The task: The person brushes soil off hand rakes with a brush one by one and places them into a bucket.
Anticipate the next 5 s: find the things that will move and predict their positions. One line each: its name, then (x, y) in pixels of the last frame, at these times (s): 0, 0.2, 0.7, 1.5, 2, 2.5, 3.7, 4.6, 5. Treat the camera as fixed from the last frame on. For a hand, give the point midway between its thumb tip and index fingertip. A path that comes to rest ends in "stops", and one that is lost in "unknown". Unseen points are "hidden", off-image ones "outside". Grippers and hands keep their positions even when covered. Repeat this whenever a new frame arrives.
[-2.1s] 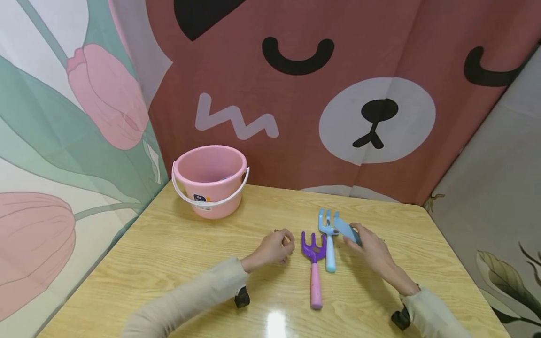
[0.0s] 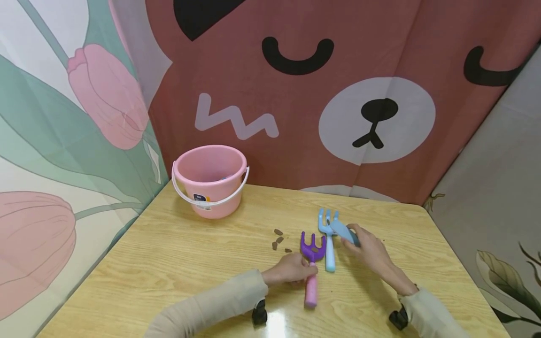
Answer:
purple hand rake with pink handle: (313, 264) (312, 264) (305, 262) (298, 257) (296, 255) (294, 253) stops
blue cleaning brush: (347, 234) (348, 234) (347, 234) (344, 235) (341, 236) (336, 234) (319, 232) (316, 234) (324, 231)
left hand: (313, 276) (312, 274) (309, 273) (304, 270) (301, 265) (301, 261) stops
right hand: (347, 234) (347, 234) (347, 234) (343, 235) (340, 236) (335, 233) (318, 235) (318, 236) (326, 233)

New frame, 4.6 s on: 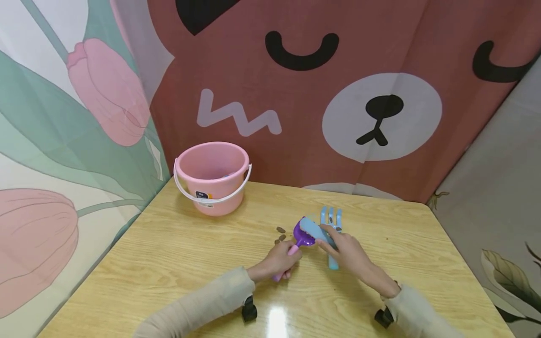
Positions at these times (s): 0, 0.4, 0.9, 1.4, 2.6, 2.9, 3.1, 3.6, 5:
purple hand rake with pink handle: (294, 249) (294, 251) (292, 250) (291, 250) (287, 246) (287, 244) (287, 244) (284, 240) (281, 239)
blue cleaning brush: (319, 233) (327, 229) (332, 228) (326, 231) (329, 229) (328, 231) (327, 231) (326, 233) (319, 229)
left hand: (303, 257) (302, 259) (299, 255) (298, 257) (296, 251) (296, 250) (295, 249) (291, 240) (292, 245)
right hand: (321, 234) (329, 231) (334, 230) (327, 234) (330, 231) (329, 232) (329, 233) (328, 234) (319, 230)

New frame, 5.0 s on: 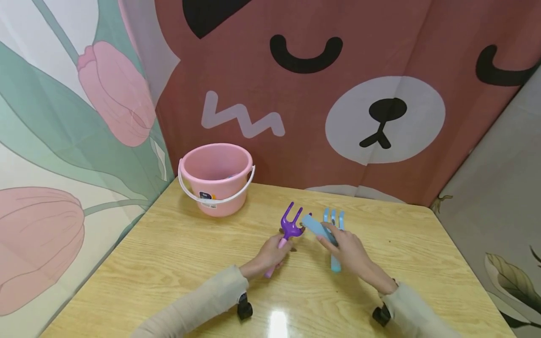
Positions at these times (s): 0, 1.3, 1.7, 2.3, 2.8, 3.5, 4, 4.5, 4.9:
purple hand rake with pink handle: (284, 240) (283, 238) (284, 239) (287, 240) (279, 233) (277, 229) (276, 223) (271, 206) (259, 191)
blue cleaning brush: (321, 231) (316, 238) (323, 228) (317, 232) (315, 240) (318, 237) (319, 239) stops
left hand: (295, 246) (293, 243) (294, 244) (297, 246) (289, 238) (286, 234) (282, 223) (276, 208) (268, 194)
right hand: (321, 232) (319, 239) (322, 230) (317, 235) (315, 240) (319, 238) (320, 241) stops

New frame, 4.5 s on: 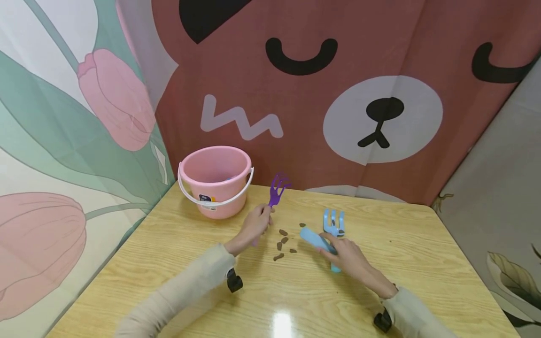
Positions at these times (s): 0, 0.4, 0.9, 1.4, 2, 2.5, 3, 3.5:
purple hand rake with pink handle: (270, 207) (257, 193) (247, 182) (236, 172) (226, 167) (224, 168) (222, 173) (232, 171)
left hand: (274, 209) (267, 195) (254, 182) (241, 171) (232, 165) (227, 167) (223, 169) (220, 172)

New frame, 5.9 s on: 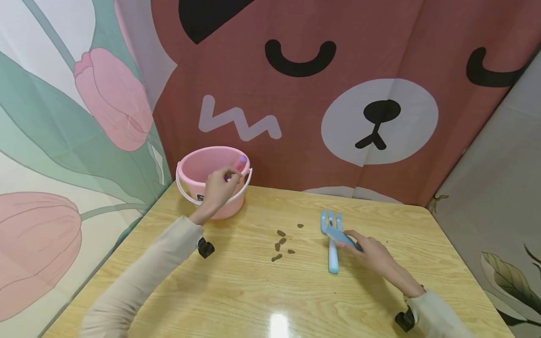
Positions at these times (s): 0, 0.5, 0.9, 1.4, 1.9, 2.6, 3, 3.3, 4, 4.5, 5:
blue cleaning brush: (344, 238) (350, 237) (357, 234) (357, 234) (358, 234) (357, 235) stops
left hand: (240, 175) (256, 186) (273, 206) (297, 223) (317, 236) (328, 249) (333, 247) (333, 252) (337, 256) (335, 256) (333, 253)
right hand: (344, 239) (351, 237) (359, 235) (358, 234) (360, 235) (360, 237) stops

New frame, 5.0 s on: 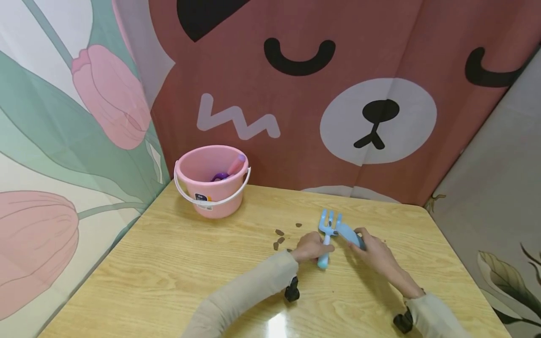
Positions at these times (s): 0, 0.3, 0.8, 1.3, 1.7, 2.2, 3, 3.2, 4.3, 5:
light blue hand rake: (327, 238) (324, 237) (316, 237) (309, 235) (305, 233) (302, 233) (296, 236) (294, 237) stops
blue cleaning brush: (352, 236) (350, 236) (348, 237) (342, 236) (336, 234) (332, 230) (321, 233) (325, 231) (318, 234) (324, 226)
left hand: (331, 252) (328, 249) (323, 248) (315, 246) (313, 243) (310, 242) (302, 240) (301, 241) (300, 243) (300, 247)
right hand: (354, 238) (354, 238) (351, 239) (345, 237) (339, 235) (332, 231) (322, 234) (324, 231) (319, 235) (324, 227)

